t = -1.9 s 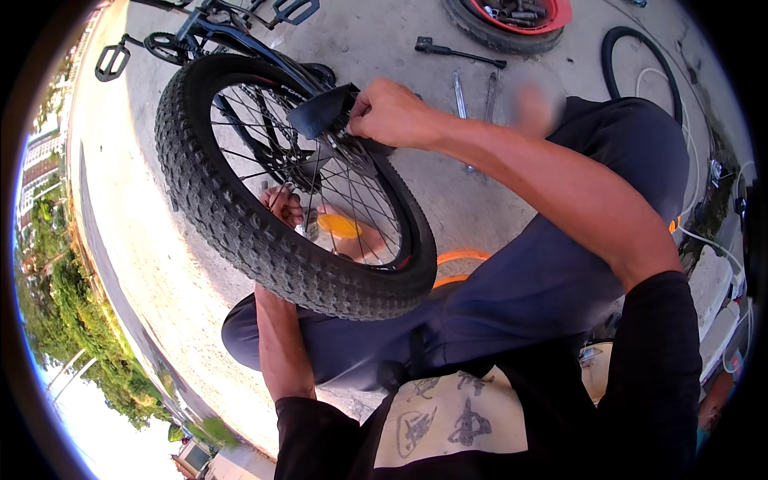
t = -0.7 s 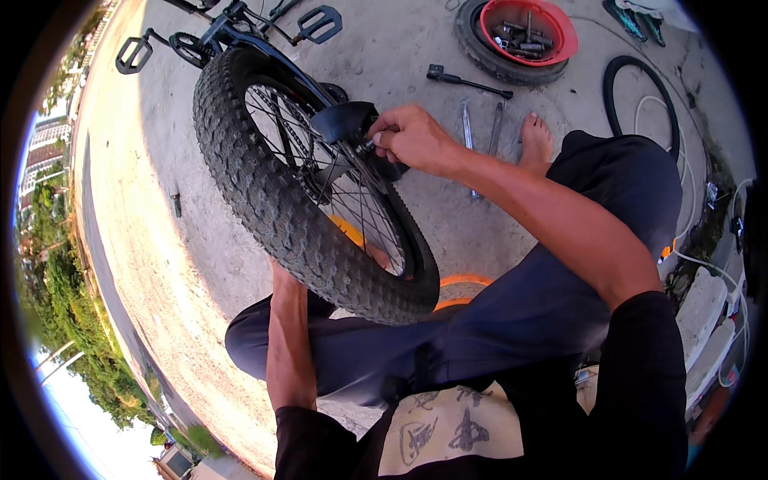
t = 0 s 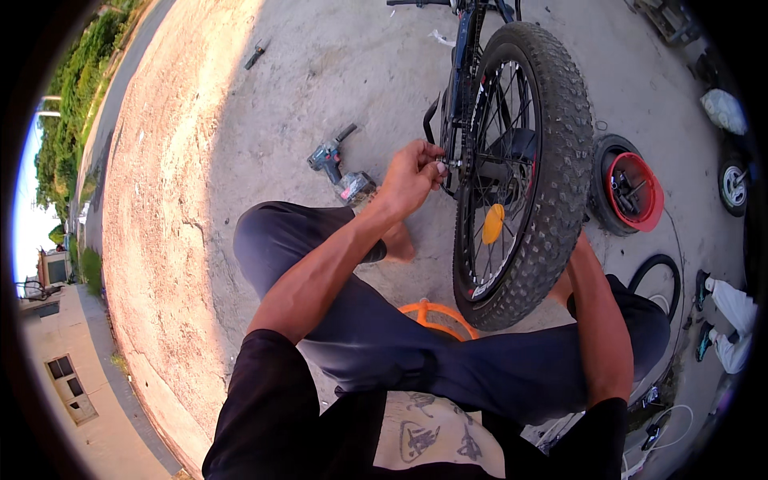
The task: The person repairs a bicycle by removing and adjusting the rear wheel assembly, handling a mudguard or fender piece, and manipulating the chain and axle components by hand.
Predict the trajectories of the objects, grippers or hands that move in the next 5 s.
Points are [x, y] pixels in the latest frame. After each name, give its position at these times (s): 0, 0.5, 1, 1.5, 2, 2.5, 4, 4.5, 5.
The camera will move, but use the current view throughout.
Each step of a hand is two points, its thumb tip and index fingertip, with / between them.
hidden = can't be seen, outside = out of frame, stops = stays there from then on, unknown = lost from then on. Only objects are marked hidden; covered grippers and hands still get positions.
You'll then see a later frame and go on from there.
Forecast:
rear bicycle wheel with orange reflector: [522, 174] [471, 171] [441, 158] [452, 152] [455, 148] [458, 143] [521, 151] [523, 153] [471, 136]
left hand: [438, 164]/[442, 155] [422, 168]/[426, 158] [386, 148]/[403, 145] [406, 156]/[414, 144] [419, 147]/[427, 141] [394, 149]/[403, 139] unknown
right hand: [535, 188]/[527, 174] [519, 177]/[509, 173] [514, 166]/[505, 167] [517, 157]/[507, 156] [537, 241]/[527, 201] [454, 272]/[504, 180] [460, 265]/[504, 165] [455, 252]/[509, 153] [479, 261]/[505, 176]

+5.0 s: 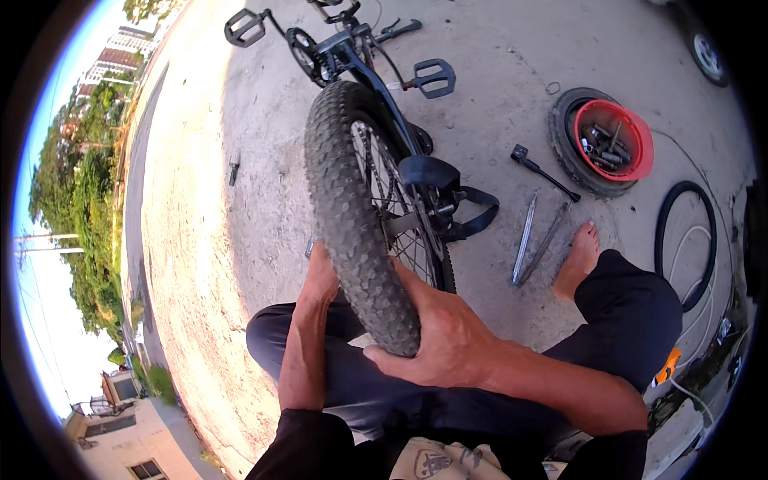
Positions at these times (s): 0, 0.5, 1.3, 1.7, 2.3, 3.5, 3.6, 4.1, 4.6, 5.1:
rear bicycle wheel with orange reflector: [372, 218] [383, 244] [388, 237] [388, 239] [387, 238] [395, 238] [397, 234] [374, 221] [384, 217] [385, 213]
bicycle chain: hidden [356, 214] [356, 214] [356, 214] [356, 214] [355, 210] [348, 197] [324, 98] [318, 84] [309, 76]
left hand: [356, 243]/[361, 226] [370, 226]/[373, 222] [375, 221]/[370, 210] [375, 216]/[374, 203] [403, 230]/[407, 211] [358, 207]/[356, 202] [357, 192]/[351, 185] [330, 90]/[321, 97] [327, 82]/[307, 93] [308, 67]/[292, 74]
right hand: [374, 351]/[381, 266] [412, 333]/[410, 287] [414, 335]/[413, 292] [412, 333]/[413, 296] [420, 327]/[424, 240] [417, 333]/[425, 283] [413, 330]/[422, 283] [383, 349]/[396, 267] [351, 341]/[375, 242] [352, 344]/[372, 245]

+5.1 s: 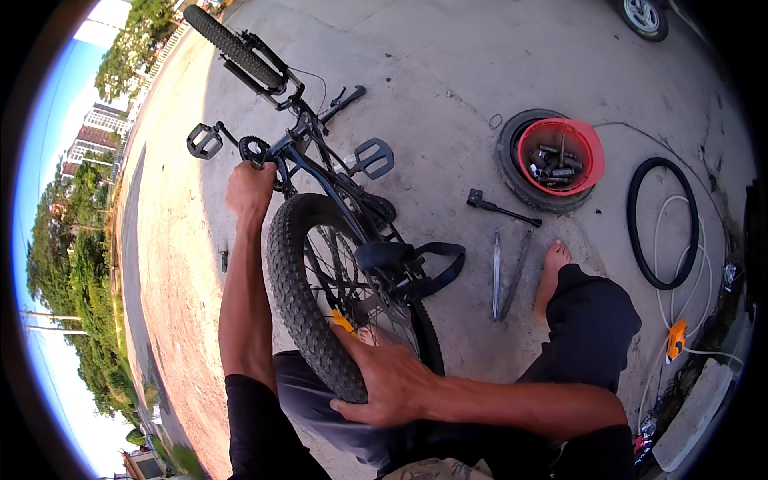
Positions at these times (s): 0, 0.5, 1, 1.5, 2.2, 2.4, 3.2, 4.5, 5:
rear bicycle wheel with orange reflector: [348, 295] [348, 293] [343, 291] [335, 290] stops
bicycle chain: [271, 176] [262, 170] [268, 176] [271, 177] [274, 179] [274, 178] [279, 184] [289, 189] [292, 188]
left hand: [269, 166]/[258, 173] [250, 152]/[243, 159] [243, 141]/[246, 153] [248, 140]/[246, 148] [251, 148]/[249, 141] [250, 144]/[248, 138] [249, 135]/[248, 132] [267, 130]/[258, 127] [271, 124]/[263, 133]
right hand: [339, 400]/[343, 322] [340, 397]/[343, 320] [344, 399]/[348, 318] [346, 396]/[349, 317] [343, 393]/[348, 313] [342, 391]/[349, 311] [337, 396]/[349, 315] [354, 408]/[357, 327] [354, 396]/[356, 341]

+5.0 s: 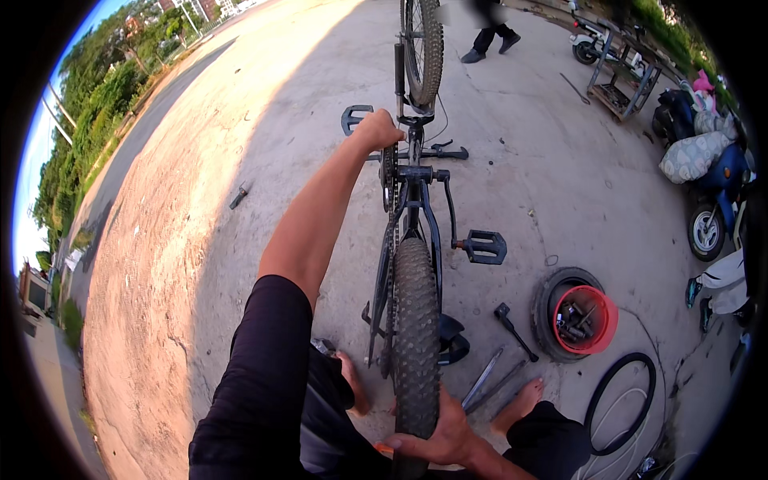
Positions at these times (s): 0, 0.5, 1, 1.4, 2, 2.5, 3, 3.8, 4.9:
rear bicycle wheel with orange reflector: [415, 342] [417, 355] [416, 357] [419, 354] [422, 351] [421, 346] [419, 349] [413, 373] [407, 375]
bicycle chain: [390, 210] [398, 280] stops
black bicycle pedal with crank: [356, 119] [356, 119] [356, 119] [360, 124] [357, 132] [361, 185] [368, 221] [351, 241] [349, 244]
left hand: [404, 136]/[387, 135] [397, 168]/[380, 147] [397, 163]/[391, 137] [382, 138]/[386, 127] [377, 157]/[390, 131] [388, 195]/[389, 181] [384, 228]/[383, 220] [361, 252]/[370, 233] [402, 351]/[401, 344]
right hand: [386, 444]/[401, 395] [393, 430]/[407, 387] [390, 430]/[408, 378] [392, 427]/[408, 380] [411, 452]/[419, 403] [413, 447]/[422, 402] [411, 420]/[422, 385] [401, 391]/[412, 353] [407, 454]/[442, 377]

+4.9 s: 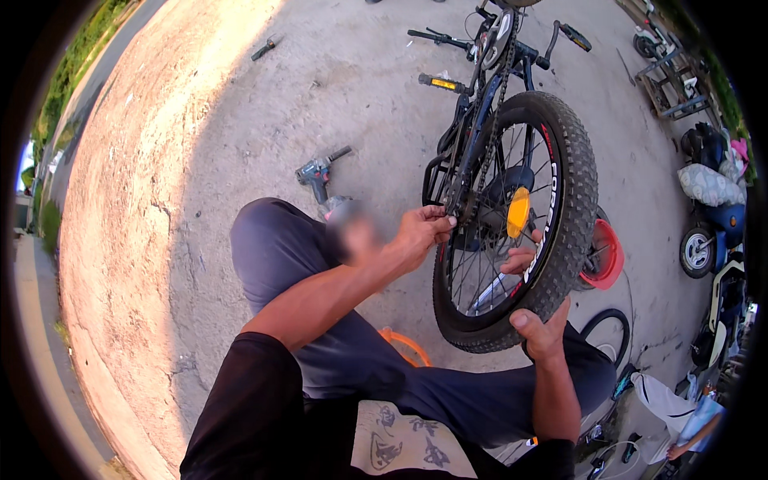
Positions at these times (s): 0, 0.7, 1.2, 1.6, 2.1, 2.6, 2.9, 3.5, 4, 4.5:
left hand: [451, 219]/[448, 212] [447, 222]/[448, 225] [444, 216]/[454, 229] [449, 220]/[449, 219] [448, 219]/[441, 217] [436, 222]/[432, 219] [428, 217]/[434, 225] [433, 213]/[439, 210] [443, 214]/[435, 204] [445, 216]/[447, 221]
right hand: [519, 317]/[536, 237] [514, 312]/[531, 234] [509, 316]/[530, 238] [506, 319]/[525, 244] [503, 320]/[526, 241] [494, 317]/[499, 273] [477, 320]/[490, 277] [489, 322]/[500, 285] [491, 327]/[510, 253] [496, 325]/[511, 266]

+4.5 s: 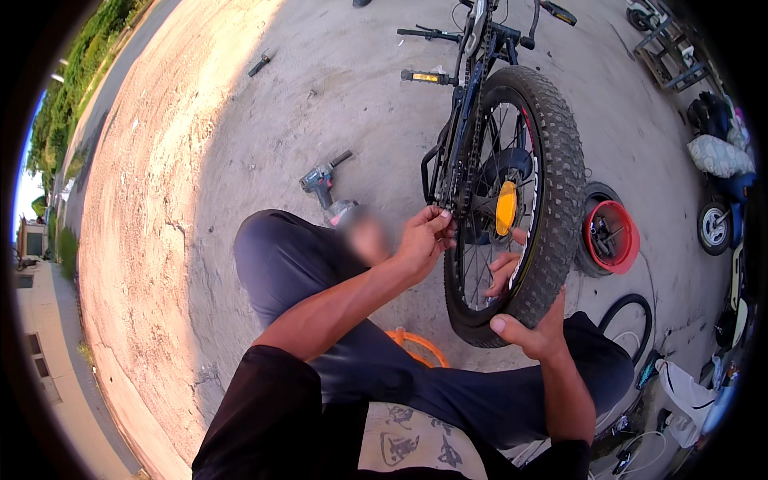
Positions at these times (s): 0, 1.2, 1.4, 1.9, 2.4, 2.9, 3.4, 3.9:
rear bicycle wheel with orange reflector: [514, 206] [503, 207] [504, 206] [509, 205] [505, 203] [508, 214] [507, 238] [521, 258]
left hand: [445, 211]/[447, 216] [465, 212]/[465, 219] [459, 209]/[452, 206] [459, 209]/[453, 202] [463, 212]/[458, 219] [451, 206]/[458, 217] [434, 182]/[436, 187] [441, 204]/[443, 208]
right hand: [494, 320]/[508, 257] [512, 315]/[542, 226] [511, 318]/[538, 230] [506, 314]/[529, 232] [507, 316]/[526, 239] [510, 310]/[527, 223] [487, 292]/[494, 255] [497, 328]/[507, 279]

